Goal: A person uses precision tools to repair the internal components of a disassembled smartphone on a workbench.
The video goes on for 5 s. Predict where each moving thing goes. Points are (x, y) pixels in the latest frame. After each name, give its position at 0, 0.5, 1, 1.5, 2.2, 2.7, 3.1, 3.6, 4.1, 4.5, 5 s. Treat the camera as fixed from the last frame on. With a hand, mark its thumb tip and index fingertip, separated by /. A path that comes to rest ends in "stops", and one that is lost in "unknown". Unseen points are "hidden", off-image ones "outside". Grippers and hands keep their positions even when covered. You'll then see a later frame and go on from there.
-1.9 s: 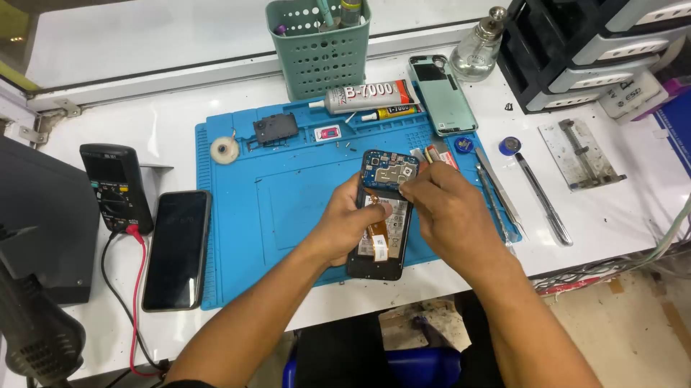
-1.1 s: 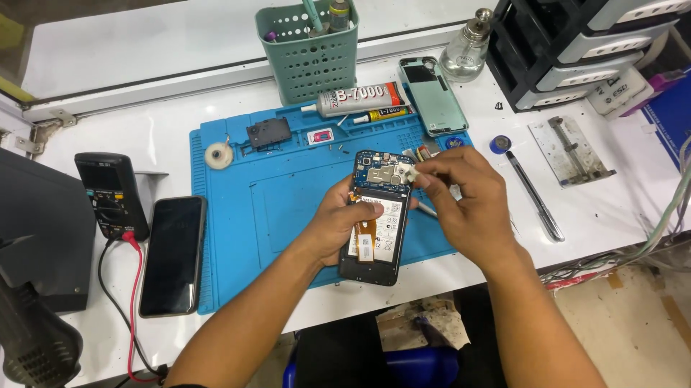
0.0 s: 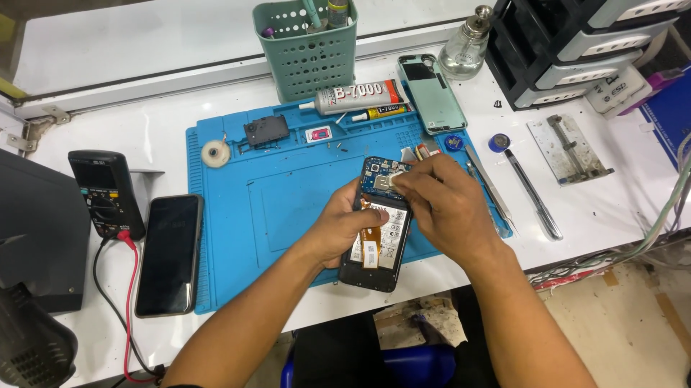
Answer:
small white tissue wad: (394, 180) (378, 188) (382, 193) (372, 191) (402, 186) (396, 196) (409, 178) (395, 192) (409, 179) (400, 187) (432, 162)
right hand: (400, 181)/(393, 182) (386, 189)/(382, 191) (397, 193)/(386, 201) (386, 198)/(374, 199) (417, 191)/(406, 193) (411, 199)/(399, 206) (422, 180)/(412, 178) (412, 197)/(399, 198) (420, 185)/(410, 181) (407, 195)/(396, 196) (444, 168)/(437, 160)

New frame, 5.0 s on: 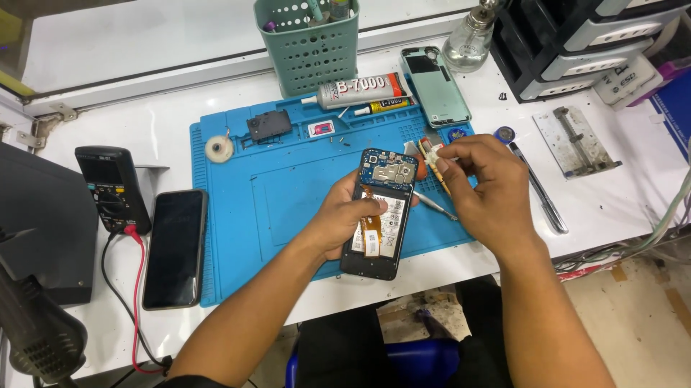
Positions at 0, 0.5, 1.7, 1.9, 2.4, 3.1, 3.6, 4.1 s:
small white tissue wad: (434, 155) (408, 169) (408, 170) (404, 170) (411, 173) (412, 175) (399, 176) (402, 171)
right hand: (446, 160)/(439, 153) (415, 175)/(405, 169) (423, 167)/(413, 157) (414, 171)/(406, 165) (422, 170)/(416, 162) (426, 175)/(414, 168) (404, 181)/(402, 170) (414, 175)/(409, 166)

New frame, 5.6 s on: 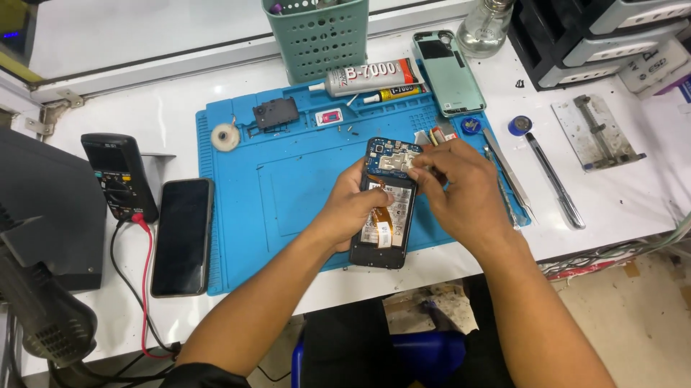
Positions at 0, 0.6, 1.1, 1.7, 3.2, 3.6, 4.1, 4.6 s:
opened smartphone with exposed board and battery: (385, 204) (383, 200) (384, 199) (384, 203) (379, 196) (379, 197) (374, 189) (369, 184)
small white tissue wad: (410, 164) (406, 162) (405, 162) (406, 160) (484, 132) (448, 117) (406, 134) (406, 134)
left hand: (390, 203)/(402, 173) (386, 196)/(395, 170) (385, 198)/(395, 168) (389, 204)/(399, 172) (386, 192)/(391, 164) (386, 188)/(390, 162) (375, 178)/(377, 155) (343, 171)/(360, 144)
right hand: (416, 168)/(412, 164) (413, 164)/(407, 159) (412, 165)/(408, 159) (416, 162)/(412, 156) (497, 140)/(495, 125) (458, 135)/(455, 112) (411, 167)/(406, 148) (381, 211)/(399, 158)

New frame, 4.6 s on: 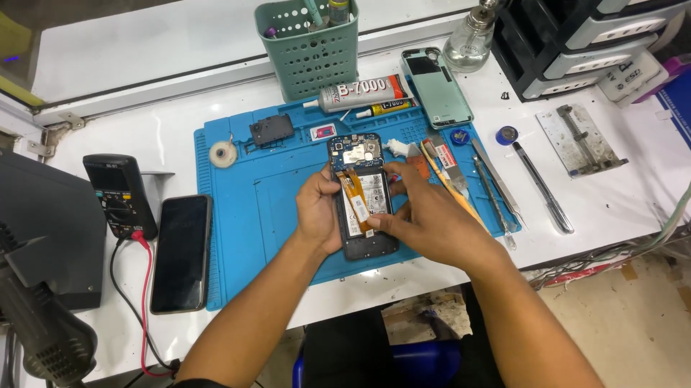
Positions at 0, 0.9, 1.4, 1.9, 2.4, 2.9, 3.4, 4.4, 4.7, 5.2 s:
left hand: (338, 184)/(353, 158) (357, 164)/(360, 164) (369, 182)/(369, 162) (361, 189)/(365, 161) (367, 184)/(369, 162) (366, 174)/(364, 159) (358, 174)/(354, 162) stops
right hand: (375, 222)/(391, 170) (368, 232)/(377, 213) (376, 222)/(383, 210) (380, 223)/(387, 209) (378, 226)/(385, 211) (378, 225)/(389, 211) (375, 225)/(386, 213) stops

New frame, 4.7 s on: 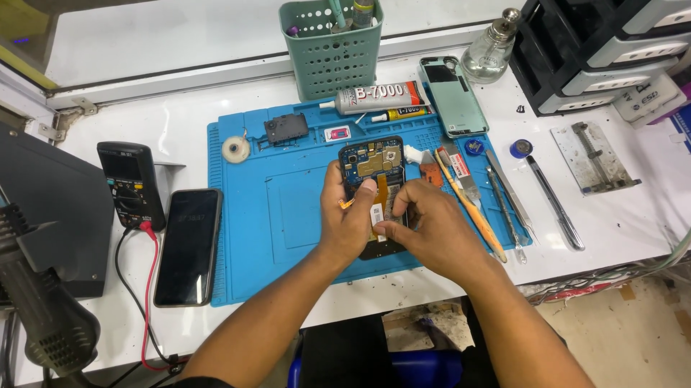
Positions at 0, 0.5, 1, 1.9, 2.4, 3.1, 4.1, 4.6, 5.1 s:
left hand: (376, 180)/(376, 165) (375, 179)/(374, 169) (370, 177)/(368, 168) (371, 184)/(369, 179) (367, 183)/(369, 176) (374, 182)/(373, 178) (365, 174)/(367, 165) (371, 177)/(369, 162) (375, 173)/(367, 159)

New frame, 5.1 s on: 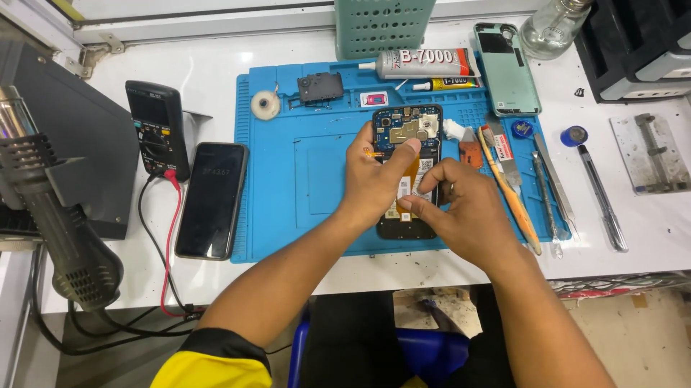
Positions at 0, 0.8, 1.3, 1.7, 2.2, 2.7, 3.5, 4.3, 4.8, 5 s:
opened smartphone with exposed board and battery: (408, 171) (408, 169) (419, 166) (414, 171) (413, 174) (414, 176) (417, 179) (400, 165) (420, 152) (442, 160)
left hand: (416, 143)/(408, 127) (418, 138)/(407, 121) (403, 145)/(418, 114) (421, 143)/(420, 125) (429, 147)/(413, 129) (433, 153)/(414, 130) (435, 158)/(419, 137) (409, 136)/(396, 123) (413, 134)/(413, 123) (397, 123)/(406, 113)
right hand: (407, 201)/(422, 190) (408, 200)/(422, 188) (420, 195)/(435, 178) (417, 202)/(431, 184) (440, 170)/(446, 160) (446, 163)/(441, 153) (451, 162)/(442, 165) (416, 192)/(423, 156) (402, 221)/(446, 139) (440, 221)/(466, 144)

